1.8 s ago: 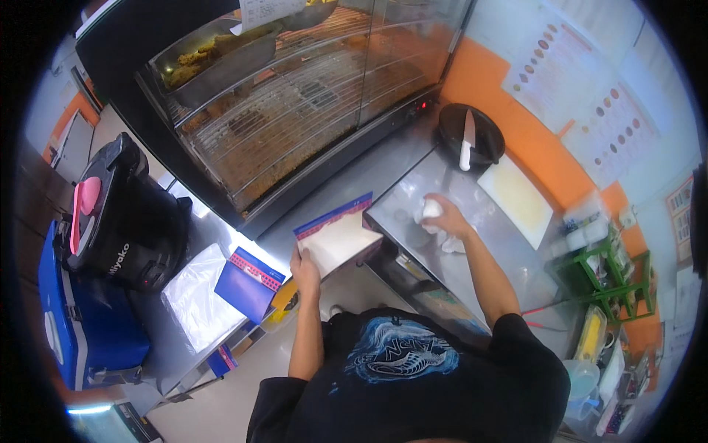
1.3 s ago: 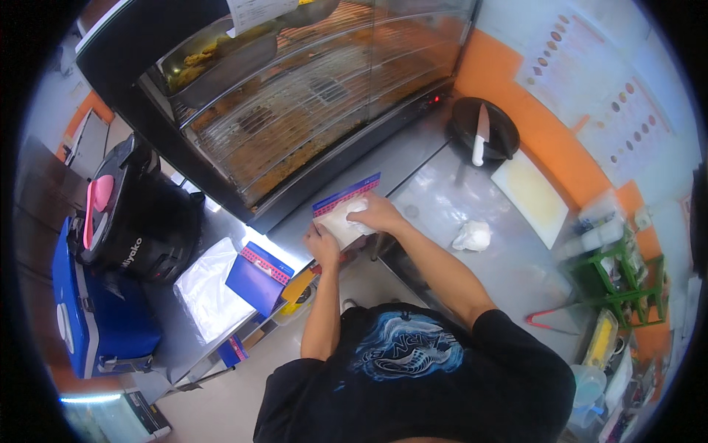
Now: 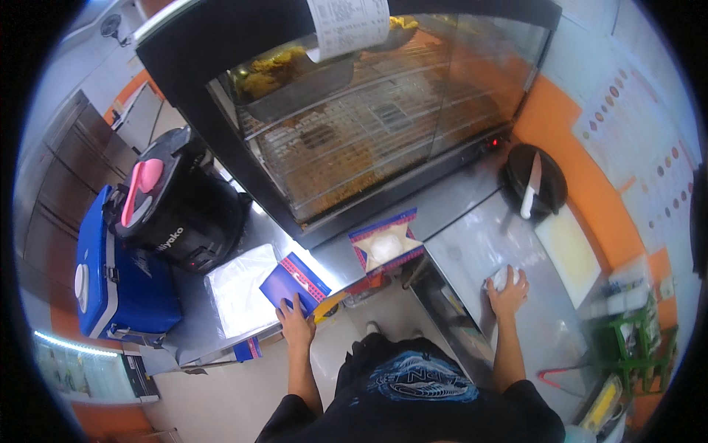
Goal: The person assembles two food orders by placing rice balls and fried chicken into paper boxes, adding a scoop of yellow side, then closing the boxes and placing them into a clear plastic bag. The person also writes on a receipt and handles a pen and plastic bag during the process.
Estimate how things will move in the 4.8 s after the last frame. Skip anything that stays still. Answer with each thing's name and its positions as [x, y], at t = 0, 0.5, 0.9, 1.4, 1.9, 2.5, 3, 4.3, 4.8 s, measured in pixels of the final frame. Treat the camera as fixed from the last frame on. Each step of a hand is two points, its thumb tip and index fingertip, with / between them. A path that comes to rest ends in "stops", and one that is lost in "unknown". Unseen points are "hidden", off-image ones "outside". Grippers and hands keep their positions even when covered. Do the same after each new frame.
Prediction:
blue and pink paper food box: [294, 286] [292, 284] [276, 289] [373, 298] [414, 291] [402, 310] [379, 312] [468, 256] [498, 253]
wrapped white rice ball: [503, 279] [520, 286] [530, 300] [530, 300] [530, 300] [530, 300] [530, 300] [518, 290] [502, 287]
left hand: [313, 319]/[295, 294] [297, 317]/[286, 295] [287, 327]/[281, 315] [347, 332]/[347, 318] [382, 334]/[388, 318] [385, 318]/[375, 308] [347, 326]/[342, 313] [441, 263]/[433, 251] [498, 306]/[507, 274]
right hand: [492, 283]/[509, 269] [514, 293]/[528, 277] [484, 286]/[493, 276] [397, 347]/[386, 327] [385, 312]/[380, 288] [404, 338]/[390, 332] [397, 313]/[396, 300] [508, 297]/[524, 283] [495, 288]/[498, 276]

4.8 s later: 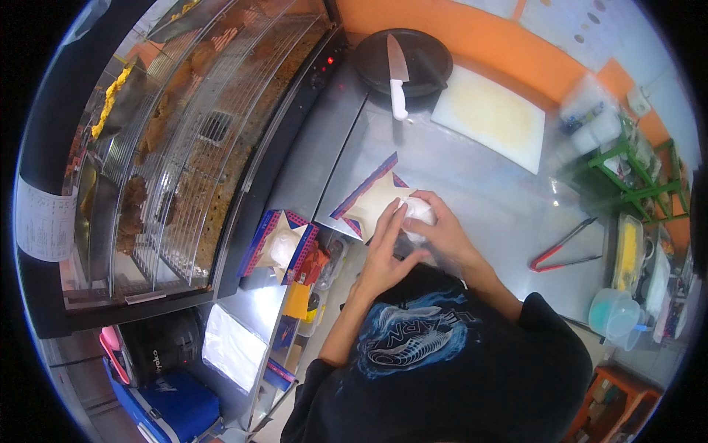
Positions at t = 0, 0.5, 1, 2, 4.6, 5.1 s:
wrapped white rice ball: [417, 216] [413, 216] [429, 206] [365, 207] [378, 204] [378, 204]
left hand: [420, 244]/[406, 206] [397, 221]/[392, 214] [415, 224]/[408, 225] [367, 220]/[353, 216] unknown
right hand: [408, 223]/[411, 202] [402, 247]/[418, 192] [422, 223]/[432, 189] [381, 215]/[362, 191] unknown

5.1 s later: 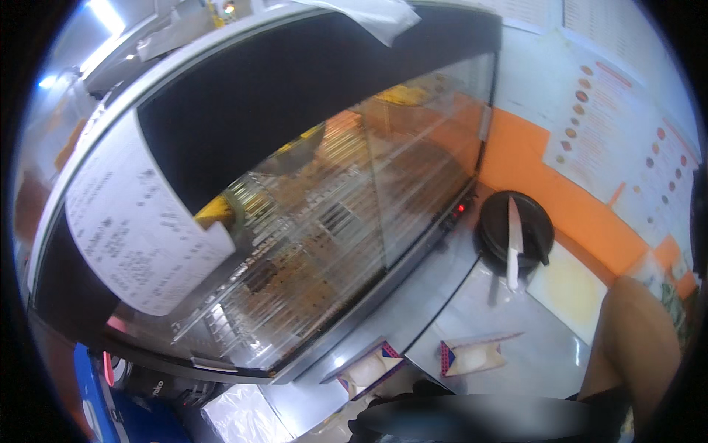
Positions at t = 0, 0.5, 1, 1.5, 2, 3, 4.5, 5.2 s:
metal tongs with red handle: [599, 407] [599, 407] [590, 406] [618, 264] [549, 209] [452, 130] [423, 169] [448, 178]
sliding glass door of food warmer: [426, 161] [426, 161] [426, 161] [417, 162] [397, 178] [343, 204] [309, 232] [316, 232]

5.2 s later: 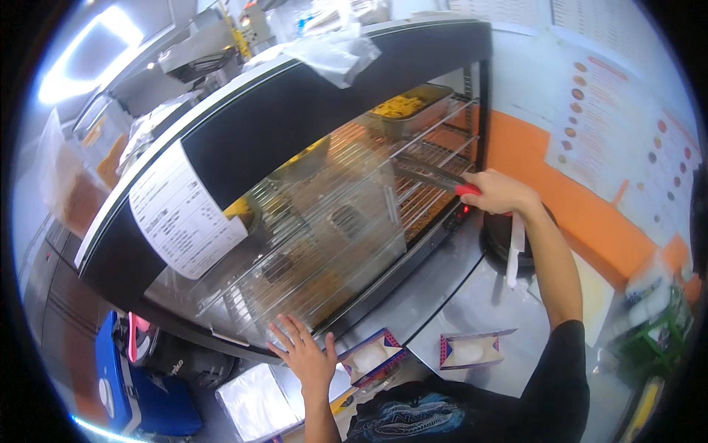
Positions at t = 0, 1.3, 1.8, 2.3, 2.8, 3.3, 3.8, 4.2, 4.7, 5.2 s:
blue and pink paper food box: [471, 350] [471, 350] [471, 350] [471, 350] [476, 343] [475, 324] [471, 325] [467, 323] [471, 325] [467, 334]
metal tongs with red handle: [436, 177] [450, 173] [436, 174] [466, 201] [555, 367] [493, 398] [495, 390] [491, 390] [553, 305] [449, 159]
piece of fried chicken: hidden [392, 168] [383, 164] [397, 163] [538, 298] [479, 344] [481, 321] stops
left hand: [330, 335]/[288, 317] [324, 336]/[284, 316] [325, 336]/[285, 313] [326, 336]/[292, 313] [464, 365]/[474, 352] [468, 358]/[474, 315] [472, 358]/[470, 317] [472, 354]/[465, 323] [468, 359]/[465, 331] [394, 398]/[394, 385]
right hand: [465, 199]/[473, 191] [465, 173]/[466, 182] [446, 175]/[443, 184] [490, 210]/[483, 215] [559, 417]/[559, 408] [499, 429]/[493, 427] [500, 405]/[484, 410] [500, 410]/[490, 410] [553, 353]/[554, 343] [468, 193]/[478, 178]

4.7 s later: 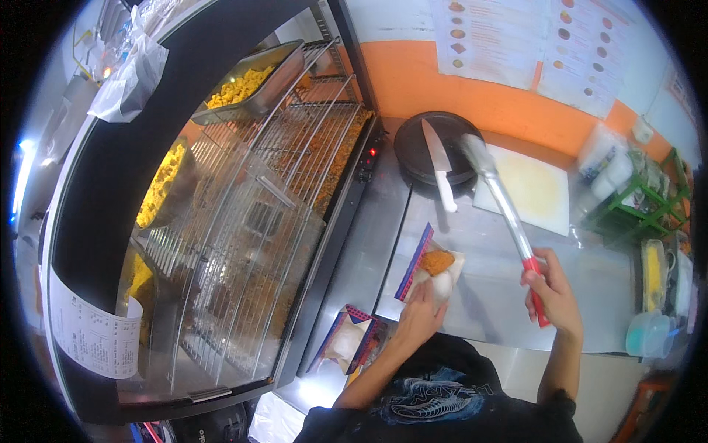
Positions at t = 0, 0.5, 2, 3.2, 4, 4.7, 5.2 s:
blue and pink paper food box: [346, 340] [346, 340] [349, 339] [337, 329] [343, 330] [336, 340] [336, 340]
metal tongs with red handle: [507, 221] [329, 115] [367, 113] [389, 344] [408, 308] [434, 154] [544, 212]
sliding glass door of food warmer: [243, 233] [243, 233] [243, 233] [243, 233] [243, 233] [243, 233] [268, 178]
piece of fried chicken: hidden hidden [312, 105] [357, 323] stops
left hand: [445, 302]/[428, 277] [394, 370]/[388, 356] [371, 363]/[367, 356] [369, 342]/[335, 323] [369, 340]/[335, 323] [302, 341]/[274, 327] [343, 199]/[289, 177]
right hand: [529, 272]/[526, 260] [361, 142]/[366, 121] [433, 122]/[421, 103] [442, 363]/[440, 341] [489, 338]/[477, 307] [458, 196]/[466, 174] [536, 242]/[555, 238]

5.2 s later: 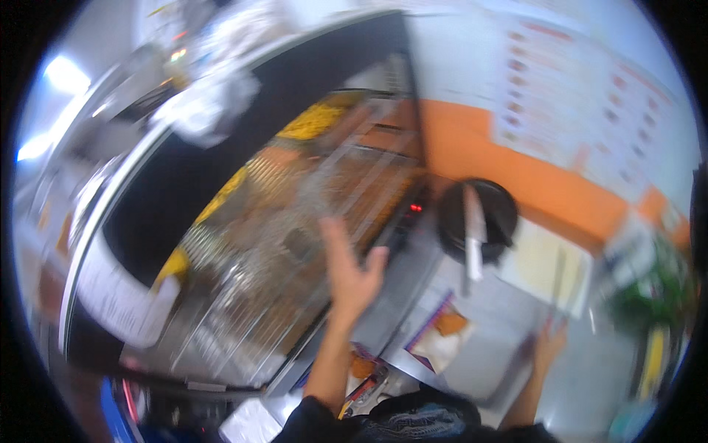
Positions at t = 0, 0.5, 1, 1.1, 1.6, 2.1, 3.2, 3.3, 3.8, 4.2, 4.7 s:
blue and pink paper food box: [356, 369] [356, 369] [356, 369] [356, 369] [348, 361] [352, 357] [344, 365] [360, 365] [482, 369] [511, 370] [524, 375]
blue and pink paper food box: [439, 337] [439, 337] [439, 337] [439, 337] [441, 333] [504, 362] [559, 377] [558, 379] [573, 391] [580, 387] [580, 387]
wrapped white rice ball: [343, 376] [343, 376] [343, 376] [343, 376] [349, 367] [353, 364] [339, 370] [353, 368] [478, 371] [509, 374] [522, 377]
wrapped white rice ball: [440, 347] [440, 347] [440, 347] [440, 347] [443, 343] [494, 374] [552, 383] [551, 385] [567, 395] [577, 394] [577, 394]
metal tongs with red handle: [562, 293] [558, 273] [557, 293] stops
sliding glass door of food warmer: [315, 210] [336, 190] [350, 176] stops
piece of fried chicken: [449, 322] [449, 322] [449, 322] [449, 322] [451, 321] [516, 366] [572, 378] [570, 379] [583, 394] [593, 386] [593, 386]
piece of fried chicken: [362, 367] [362, 367] [362, 367] [362, 367] [368, 353] [373, 349] [366, 356] [380, 359] [500, 373] [523, 380] [531, 385]
left hand: [381, 250]/[336, 219] [432, 178]/[400, 156] [428, 219]/[417, 202] [392, 327]/[384, 313] [334, 374]/[319, 369] [325, 381]/[317, 368] [315, 392]/[311, 381] [326, 387]/[330, 379] [449, 368]/[457, 359] [494, 364]/[497, 350] [511, 382]/[505, 373]
right hand: [548, 321]/[567, 319] [555, 300]/[572, 292] [522, 318]/[534, 307] [500, 326]/[506, 314] [477, 322]/[484, 308] [530, 369]/[530, 367] [572, 392]/[569, 393] [573, 397]/[571, 396] [576, 414]/[574, 414] [602, 389]/[601, 388] [673, 305]/[675, 305]

